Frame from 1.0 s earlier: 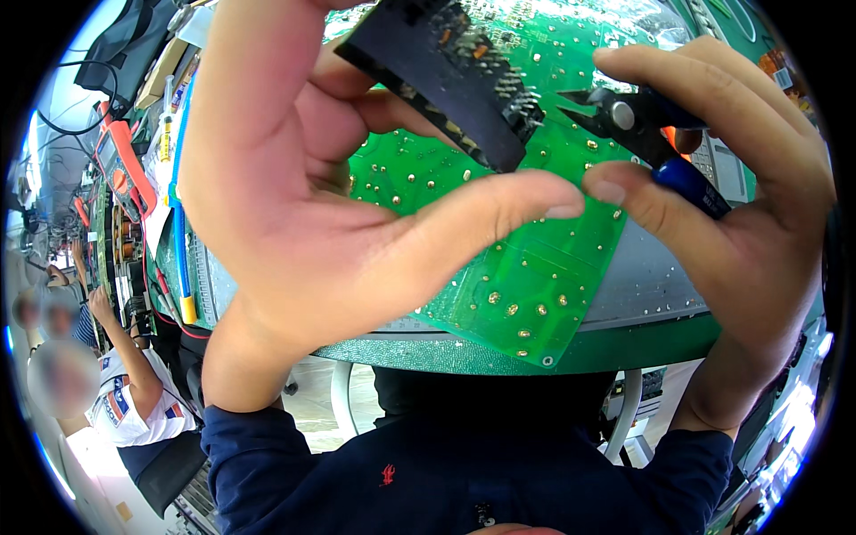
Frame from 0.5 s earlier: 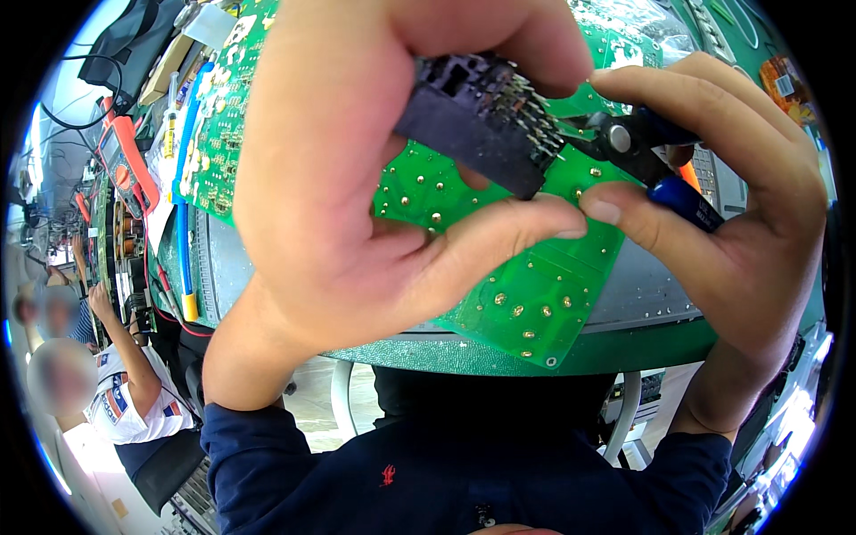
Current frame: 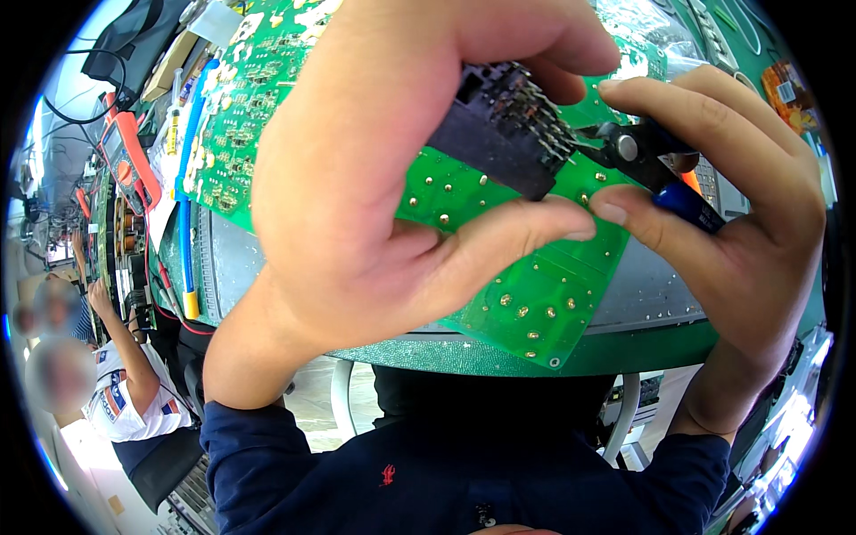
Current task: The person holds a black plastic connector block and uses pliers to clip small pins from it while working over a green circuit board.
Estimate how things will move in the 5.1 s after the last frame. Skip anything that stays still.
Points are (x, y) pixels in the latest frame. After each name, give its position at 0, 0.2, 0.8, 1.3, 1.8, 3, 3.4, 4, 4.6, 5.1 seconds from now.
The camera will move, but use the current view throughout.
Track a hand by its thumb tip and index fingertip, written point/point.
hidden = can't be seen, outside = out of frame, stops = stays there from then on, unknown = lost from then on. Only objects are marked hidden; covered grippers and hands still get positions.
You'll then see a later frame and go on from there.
black plastic connector block: (500, 128) (490, 120) (481, 111) (491, 110) (500, 116) (467, 158) hidden hidden hidden hidden
blue-handled cutting pliers: (646, 162) (644, 168) (666, 160) (660, 155) (654, 154) (656, 137) (629, 166) (619, 165) (638, 165) (638, 142)
left hand: (580, 229)/outside (578, 225)/outside (583, 227)/(526, 3) (563, 197)/(519, 3) (549, 175)/(538, 8) (561, 206)/(546, 30) unknown
right hand: (635, 202)/(621, 99) (638, 206)/(625, 106) (648, 203)/(643, 97) (642, 198)/(635, 90) (638, 199)/(629, 87) (636, 180)/(631, 86) (618, 205)/(608, 100) (616, 204)/(598, 101) (633, 201)/(615, 114) (634, 179)/(611, 89)

